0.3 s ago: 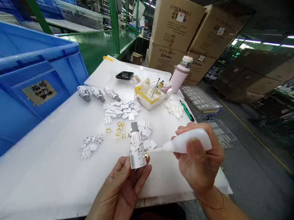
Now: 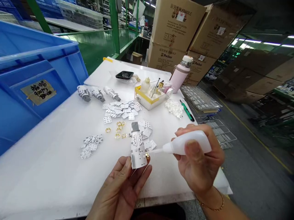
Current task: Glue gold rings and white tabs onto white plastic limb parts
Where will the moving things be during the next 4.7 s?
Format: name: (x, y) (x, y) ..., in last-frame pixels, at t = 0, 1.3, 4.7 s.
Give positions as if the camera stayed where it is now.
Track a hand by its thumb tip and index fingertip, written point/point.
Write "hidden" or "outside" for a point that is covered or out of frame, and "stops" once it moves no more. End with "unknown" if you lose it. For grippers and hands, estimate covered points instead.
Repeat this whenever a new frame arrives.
white glue squeeze bottle: (187, 143) (198, 149) (182, 131)
right hand: (187, 143)/(180, 138) (199, 148)/(190, 141) (105, 142)/(103, 142)

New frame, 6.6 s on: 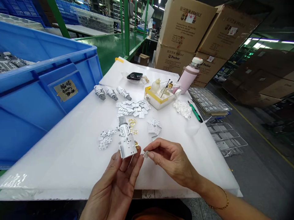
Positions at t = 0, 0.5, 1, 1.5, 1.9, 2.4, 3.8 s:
white and gray plastic limb part: (126, 139) (125, 140) (131, 141) (136, 141) (135, 140) (136, 141) (142, 143)
small white plastic tab: (146, 154) (152, 154) (152, 152) (151, 144) (145, 145) (144, 147) (147, 157)
left hand: (118, 158)/(122, 145) (119, 159)/(120, 150) (130, 159)/(126, 148) (133, 153)/(131, 155) (134, 154)/(132, 157) (135, 155)/(132, 159) (138, 154)/(137, 158)
right hand: (147, 154)/(145, 152) (161, 158)/(151, 159) (158, 155)/(157, 162) (158, 148)/(153, 146) (152, 151)/(146, 146) (151, 154)/(144, 148) (146, 157)/(146, 148)

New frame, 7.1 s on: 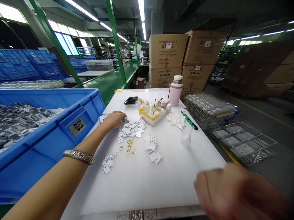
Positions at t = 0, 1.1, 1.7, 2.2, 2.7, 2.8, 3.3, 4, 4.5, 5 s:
white glue squeeze bottle: (186, 140) (173, 137) (174, 146) (173, 152) (171, 152) (171, 153) (172, 153) (173, 155) (173, 156) (174, 152)
white and gray plastic limb part: (123, 119) (140, 166) stops
left hand: (128, 118)/(127, 115) (142, 163)/(142, 154) (146, 161)/(145, 154) stops
right hand: (209, 184)/(198, 186) (173, 133)/(177, 139) (174, 140)/(170, 145) (170, 149)/(167, 151) (171, 150)/(166, 151) (171, 150)/(166, 151) (171, 150)/(167, 152) (172, 152)/(168, 154) (171, 153)/(167, 155) (176, 146)/(171, 151)

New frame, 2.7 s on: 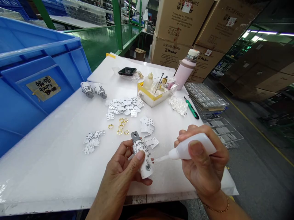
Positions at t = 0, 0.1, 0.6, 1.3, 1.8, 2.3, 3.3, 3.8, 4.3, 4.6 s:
white glue squeeze bottle: (193, 147) (193, 147) (195, 148) (196, 150) (197, 152) (199, 148) (182, 128) stops
white and gray plastic limb part: (142, 155) (142, 155) (143, 155) (142, 155) (142, 155) (142, 155) (114, 153) (110, 157) (118, 160) (125, 160)
left hand: (145, 148)/(143, 140) (145, 148)/(143, 140) (145, 148)/(143, 140) (145, 148)/(143, 139) (145, 147)/(143, 139) (144, 148)/(142, 139) (117, 151)/(116, 141) (111, 154)/(110, 143) (118, 155)/(120, 142) (125, 154)/(127, 140)
right hand: (192, 143)/(182, 143) (192, 143)/(182, 143) (192, 143)/(183, 144) (193, 146)/(183, 147) (192, 148)/(183, 148) (202, 139)/(189, 143) (143, 131)/(139, 132) (128, 139)/(129, 142) (144, 161)/(142, 148) (144, 165)/(142, 149)

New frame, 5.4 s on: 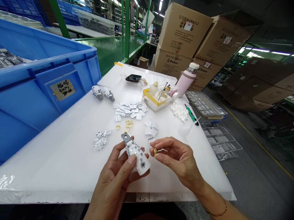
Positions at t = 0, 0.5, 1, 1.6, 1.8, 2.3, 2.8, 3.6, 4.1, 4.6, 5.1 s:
white and gray plastic limb part: (136, 155) (137, 152) (135, 154) (132, 158) (130, 156) (129, 152) (134, 149) (133, 149) (138, 148) (137, 146) (134, 147)
gold ring: (155, 151) (152, 162) (152, 161) (149, 161) (148, 158) (147, 157) (139, 164) hidden hidden hidden hidden
thin black applicator stick: (163, 90) (163, 90) (163, 90) (163, 90) (163, 90) (163, 90) (163, 90) (173, 82) (152, 146) (180, 76) (165, 88)
left hand: (136, 149)/(132, 138) (140, 153)/(130, 142) (146, 155)/(129, 148) (145, 160)/(124, 158) (141, 157)/(123, 155) (139, 156)/(122, 149) (135, 147)/(128, 135) (143, 158)/(125, 135) (147, 156)/(133, 129) (146, 154)/(131, 133) (145, 154)/(126, 134)
right hand: (156, 158)/(157, 150) (154, 169)/(155, 161) (154, 167)/(155, 161) (150, 167)/(150, 159) (150, 164)/(147, 154) (146, 163)/(146, 155) (169, 118)/(166, 114) (184, 73)/(181, 82) (157, 141)/(153, 142) (188, 70)/(183, 77) (166, 81)/(164, 84)

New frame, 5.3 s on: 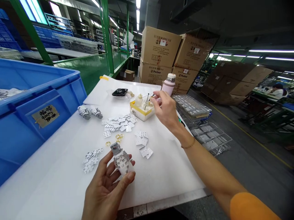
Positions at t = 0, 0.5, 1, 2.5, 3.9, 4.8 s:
white glue squeeze bottle: (173, 135) (173, 135) (171, 137) (167, 143) (167, 145) (170, 147)
white and gray plastic limb part: (122, 161) (128, 160) (128, 162) (138, 161) stops
gold ring: hidden hidden (127, 177) (138, 177) stops
left hand: (132, 165)/(117, 150) (133, 161)/(120, 147) (128, 158)/(125, 146) (137, 157)/(138, 151) stops
right hand: (153, 99)/(152, 97) (170, 136)/(175, 137) (174, 132)/(166, 139) (164, 138)/(160, 141) (164, 141)/(160, 142) (166, 142)/(162, 145)

